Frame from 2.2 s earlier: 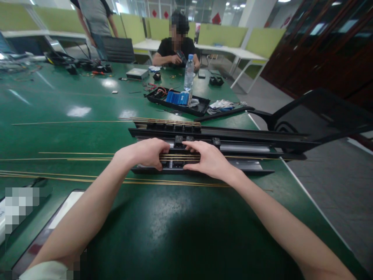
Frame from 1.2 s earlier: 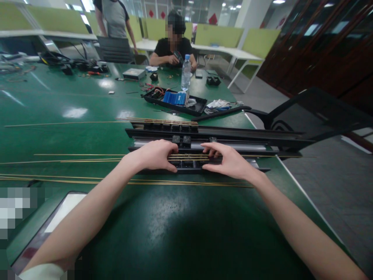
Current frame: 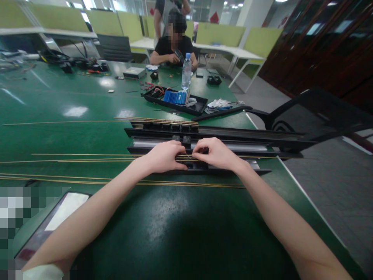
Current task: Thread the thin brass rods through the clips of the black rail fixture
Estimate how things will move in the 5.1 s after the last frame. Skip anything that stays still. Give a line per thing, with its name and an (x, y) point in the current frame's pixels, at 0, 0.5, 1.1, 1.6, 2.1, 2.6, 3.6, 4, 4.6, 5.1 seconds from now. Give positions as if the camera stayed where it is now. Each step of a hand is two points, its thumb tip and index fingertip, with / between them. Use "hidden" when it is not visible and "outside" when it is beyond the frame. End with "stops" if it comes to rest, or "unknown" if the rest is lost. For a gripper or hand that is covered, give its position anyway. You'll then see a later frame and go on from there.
right hand: (194, 154)/(194, 156) (195, 154)/(195, 156) (198, 154)/(198, 156) (206, 147)/(204, 151) (213, 143)/(210, 146) (208, 143)/(206, 146) (192, 155)/(194, 157) (193, 155)/(195, 157) (196, 155)/(198, 157) (207, 147)/(206, 149)

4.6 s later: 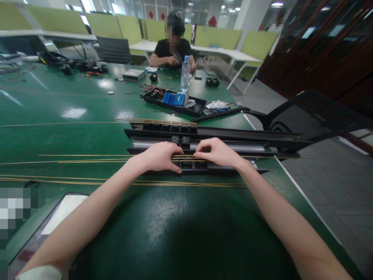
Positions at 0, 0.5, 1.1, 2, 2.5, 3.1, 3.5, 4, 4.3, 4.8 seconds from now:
left hand: (182, 172)/(184, 155) (182, 171)/(183, 154) (182, 172)/(183, 154) (183, 171)/(183, 155) (186, 169)/(184, 156) (185, 170)/(189, 147) (157, 160)/(157, 155) (128, 155)/(131, 156) (132, 156)/(136, 158) (138, 157)/(140, 159)
right hand: (195, 155)/(197, 156) (205, 147)/(205, 149) (203, 148)/(203, 149) (189, 154)/(190, 159) (195, 150)/(194, 155) (207, 146)/(206, 151) (212, 152)/(212, 154) (213, 155)/(211, 156) (212, 155)/(210, 156) (209, 159)/(208, 158)

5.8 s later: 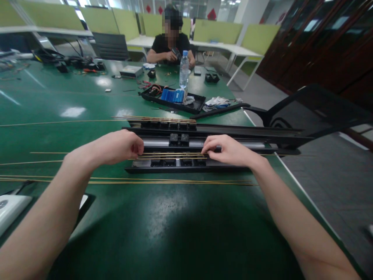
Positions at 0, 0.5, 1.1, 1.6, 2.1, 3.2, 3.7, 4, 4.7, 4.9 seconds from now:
left hand: (137, 154)/(139, 157) (139, 153)/(138, 158) (144, 154)/(146, 155) (179, 158)/(179, 147) (177, 166)/(179, 152) (175, 166)/(171, 157) stops
right hand: (211, 153)/(203, 157) (212, 157)/(204, 158) (210, 156)/(209, 157) (216, 152)/(213, 152) (215, 154)/(213, 156) (206, 152)/(211, 158) (208, 153)/(213, 158) (211, 153)/(213, 157) (215, 153)/(216, 158) (217, 153)/(218, 158)

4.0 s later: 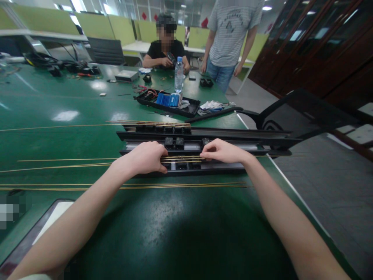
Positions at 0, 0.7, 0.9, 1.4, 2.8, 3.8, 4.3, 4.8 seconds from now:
thin brass rod: (168, 157) (170, 157) (170, 157) (171, 157) (170, 157) (156, 159) stops
left hand: (167, 170)/(164, 161) (167, 171)/(164, 161) (167, 171)/(163, 161) (167, 171)/(164, 160) (166, 171)/(163, 160) (152, 173)/(150, 161) (152, 173)/(150, 161) (154, 171)/(153, 160)
right hand: (202, 157)/(204, 161) (206, 157)/(208, 161) (207, 157)/(209, 161) (212, 157)/(214, 161) (199, 156)/(204, 161) (196, 160)/(204, 165) unknown

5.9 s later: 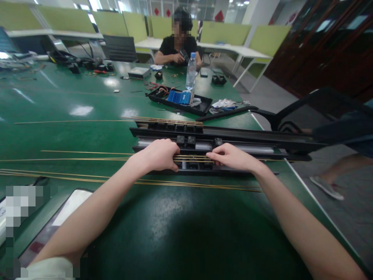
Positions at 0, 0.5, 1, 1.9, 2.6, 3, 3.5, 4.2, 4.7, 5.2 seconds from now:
right hand: (207, 156)/(214, 166) (213, 157)/(221, 165) (228, 158)/(232, 166) (238, 160)/(240, 165) (237, 159)/(240, 164) (239, 160)/(241, 165) (245, 161)/(247, 165) (260, 160)/(252, 160) (227, 150)/(226, 155) (211, 154)/(218, 162)

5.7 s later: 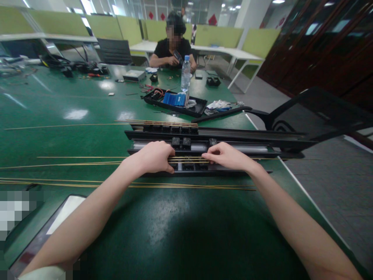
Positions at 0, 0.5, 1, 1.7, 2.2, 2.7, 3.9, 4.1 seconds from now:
right hand: (203, 155)/(210, 164) (207, 157)/(215, 165) (213, 158)/(217, 164) (222, 160)/(224, 164) (230, 159)/(231, 164) (239, 159)/(237, 161) (246, 158)/(246, 161) (242, 159)/(241, 161)

